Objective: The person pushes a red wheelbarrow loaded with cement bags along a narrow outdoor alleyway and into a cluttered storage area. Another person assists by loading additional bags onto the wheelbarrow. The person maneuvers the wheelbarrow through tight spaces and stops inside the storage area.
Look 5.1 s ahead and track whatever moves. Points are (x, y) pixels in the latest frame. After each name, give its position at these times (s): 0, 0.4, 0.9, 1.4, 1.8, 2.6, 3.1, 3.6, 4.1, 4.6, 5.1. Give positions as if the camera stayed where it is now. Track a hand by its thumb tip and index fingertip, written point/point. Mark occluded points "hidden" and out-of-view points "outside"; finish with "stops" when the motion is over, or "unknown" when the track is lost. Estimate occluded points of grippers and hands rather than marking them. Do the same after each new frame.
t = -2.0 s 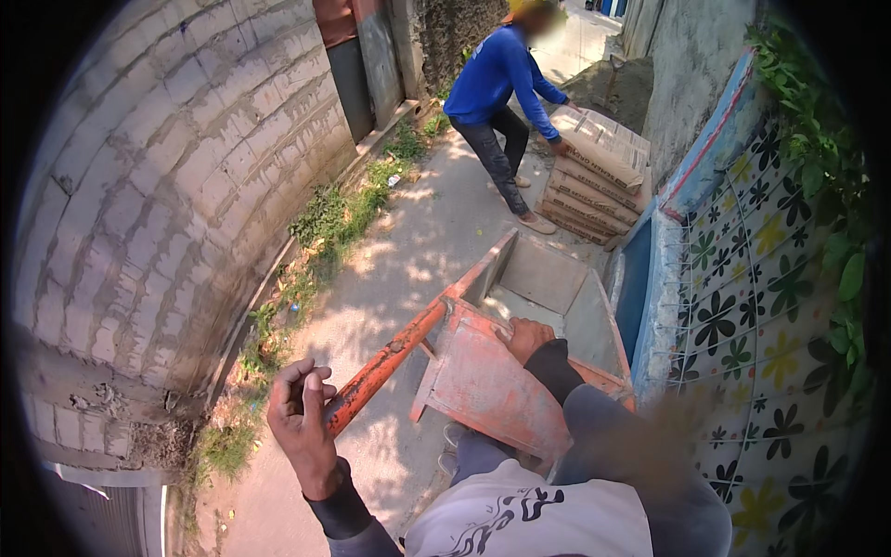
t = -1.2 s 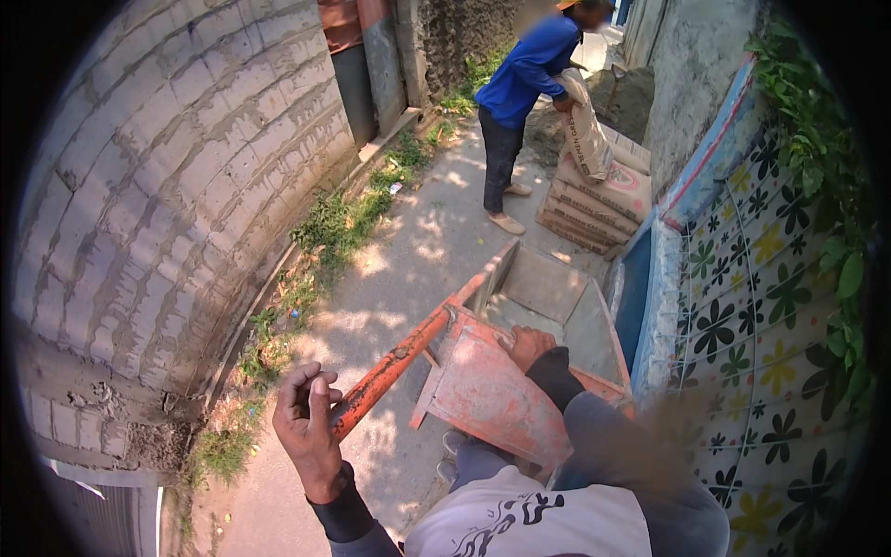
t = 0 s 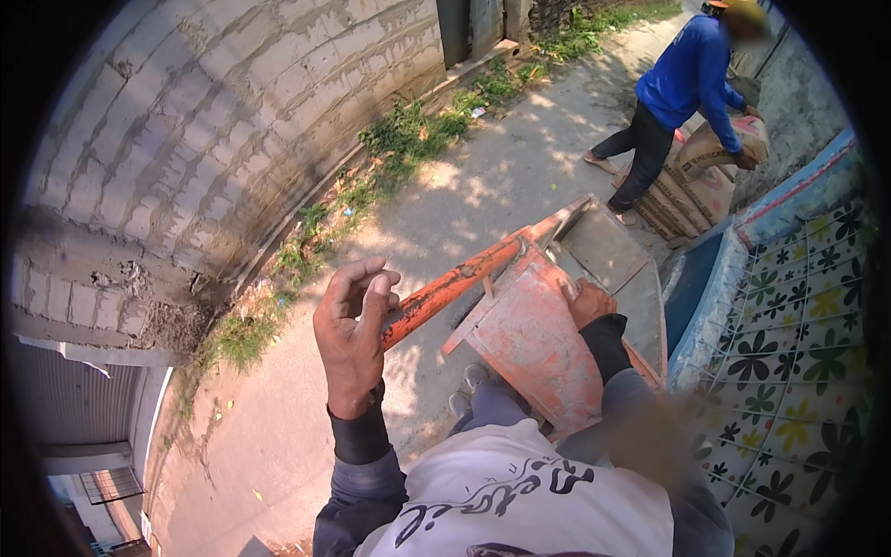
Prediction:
red wheelbarrow: (557, 313) (580, 309) (578, 317) (564, 335) (571, 344) (579, 348) (585, 371) (571, 390) (537, 418) (532, 420) (537, 428)
left hand: (381, 278)/(381, 262) (378, 284)/(378, 272) (398, 290)/(399, 275) (427, 318)/(431, 296) (422, 314)/(427, 301) (408, 303)/(416, 299) (407, 294)/(415, 291) (410, 282)/(417, 284) (422, 278)/(425, 275) (423, 271)/(426, 269) (418, 273)/(425, 277)
right hand: (563, 284)/(580, 292) (561, 287)/(576, 293) (584, 291)/(607, 274) (623, 450)/(650, 437) (628, 504)/(654, 493) (627, 503)/(652, 493) (628, 495)/(647, 492) (635, 484)/(651, 483) (636, 506)/(655, 500) (645, 501)/(654, 496) (647, 505)/(653, 501)

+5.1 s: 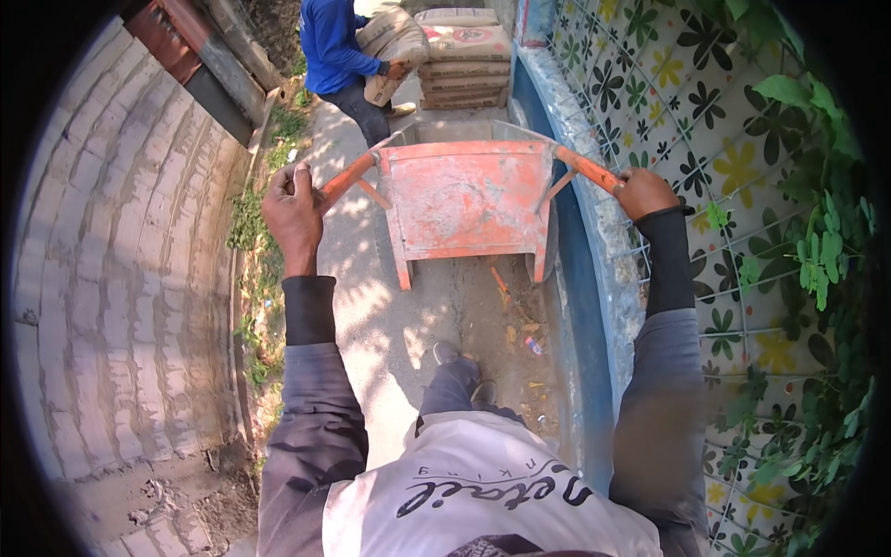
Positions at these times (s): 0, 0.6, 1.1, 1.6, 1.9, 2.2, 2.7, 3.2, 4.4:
red wheelbarrow: (466, 191) (473, 187) (474, 186) (474, 186) (469, 193) (474, 186) (502, 190) (502, 196) (461, 167)
left hand: (302, 165)/(311, 171) (300, 165)/(308, 174) (301, 166)/(308, 174) (301, 165)/(308, 175) (305, 165)/(312, 175) (315, 145)/(322, 157) (313, 143)/(320, 157) (295, 163)/(303, 174) (324, 169)/(328, 179)
right hand: (623, 186)/(628, 185) (624, 185)/(628, 186) (623, 184)/(627, 184) (621, 187)/(626, 186) (621, 182)/(627, 184) (629, 172)/(636, 172) (622, 172)/(632, 179) (602, 170)/(617, 185) (619, 181)/(627, 183)

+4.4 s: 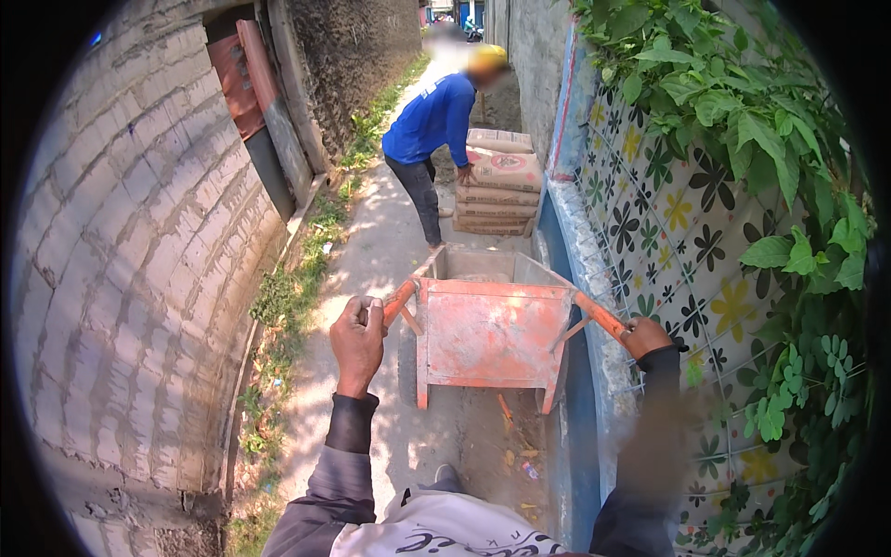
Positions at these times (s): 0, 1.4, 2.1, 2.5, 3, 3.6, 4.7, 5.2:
red wheelbarrow: (490, 319) (477, 306) (487, 312) (485, 312) (489, 313) (486, 319) (503, 323) (505, 323)
left hand: (376, 301)/(377, 309) (384, 308)/(385, 313) (428, 332)/(427, 318) (408, 490)/(445, 449) (428, 488)/(434, 474) (484, 396)/(502, 358) (397, 292)/(394, 287) (396, 295)/(396, 289)
right hand: (623, 331)/(630, 332) (629, 338)/(635, 330) (631, 337)/(636, 332) (629, 335)/(635, 331) (632, 336)/(637, 331) (632, 328)/(636, 321) (633, 322)/(636, 314) (634, 330)/(636, 329)

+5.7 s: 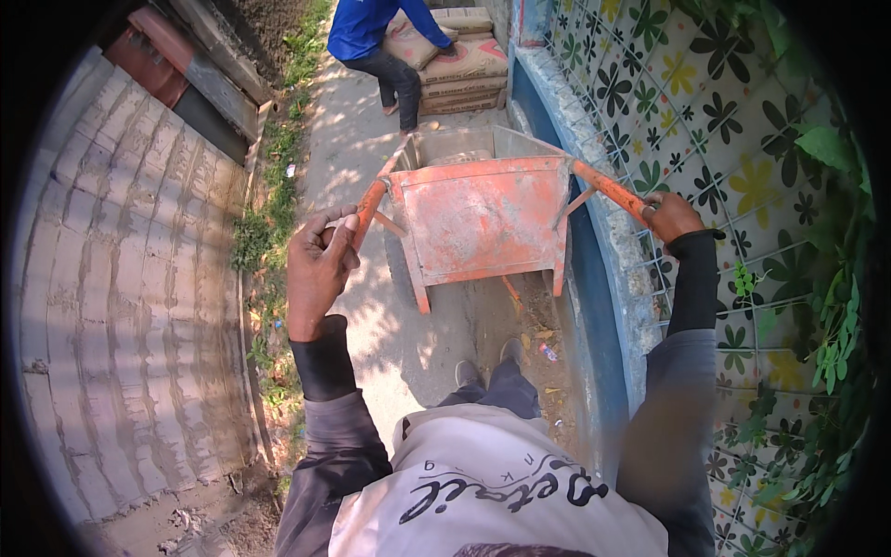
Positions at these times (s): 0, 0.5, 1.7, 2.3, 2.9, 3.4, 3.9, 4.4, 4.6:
red wheelbarrow: (479, 207) (479, 208) (471, 206) (470, 189) (471, 182) (474, 178) (517, 189) (466, 193) (469, 192)
left hand: (351, 221)/(354, 214) (352, 218)/(356, 214) (321, 237)/(330, 247) (335, 222)/(343, 234) (336, 227)/(341, 236) (333, 217)/(339, 228) (365, 246)/(369, 235) (380, 243)/(379, 226) (378, 238)/(379, 223)

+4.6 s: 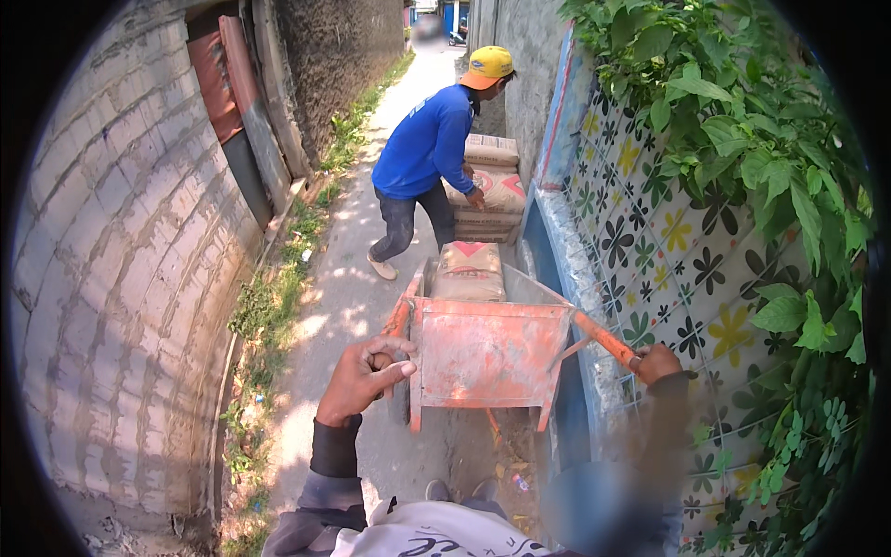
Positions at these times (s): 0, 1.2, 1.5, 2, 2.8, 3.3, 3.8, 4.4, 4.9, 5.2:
red wheelbarrow: (486, 338) (487, 341) (489, 346) (508, 367) (512, 384) (496, 386) (485, 364) (482, 347) (485, 364) (497, 363)
left hand: (409, 367)/(410, 352) (402, 360)/(402, 345) (401, 360)/(401, 346) (425, 358)/(412, 338) (397, 347)/(381, 341) (422, 349)/(399, 336) (423, 343)/(389, 322) (421, 348)/(393, 330) (421, 353)/(386, 328) (417, 366)/(382, 334)
right hand: (633, 361)/(639, 360) (637, 359)/(640, 356) (635, 359)/(639, 356) (624, 359)/(636, 363) (620, 342)/(628, 347) (628, 348)/(640, 355) (629, 358)/(644, 367) (628, 371)/(639, 370) (625, 369)/(635, 366) (621, 366)/(633, 365)

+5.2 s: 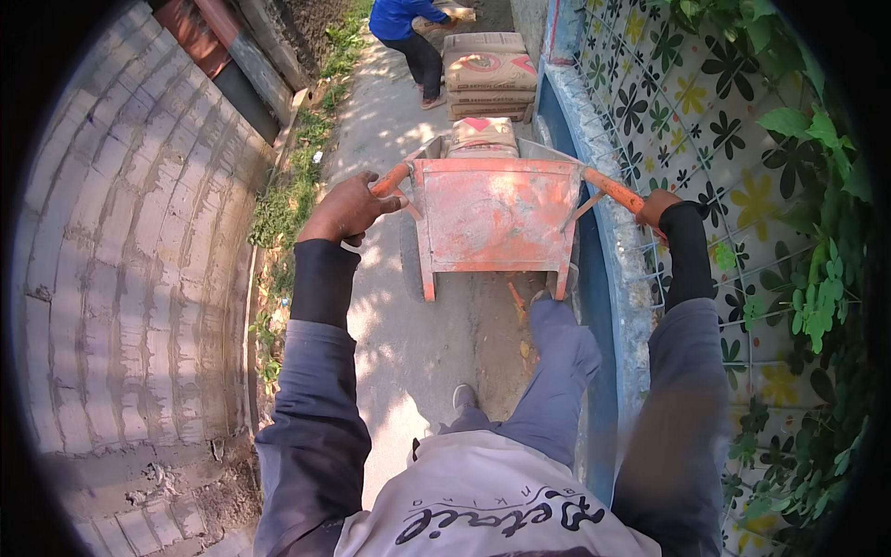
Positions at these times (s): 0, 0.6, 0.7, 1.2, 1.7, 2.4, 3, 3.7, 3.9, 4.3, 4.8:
red wheelbarrow: (494, 202) (535, 192) (534, 196) (513, 200) (504, 198) (505, 195) (498, 209) (487, 225) (494, 229) (499, 224) (491, 212)
left hand: (405, 204)/(373, 183) (392, 229)/(370, 198) (384, 231)/(366, 203) (377, 226)/(369, 204) (392, 220)/(384, 189) (386, 199)/(377, 198) (354, 194)/(353, 210) (336, 190)/(342, 204) (338, 189)/(345, 202) (346, 196)/(350, 207) (339, 203)/(346, 211)

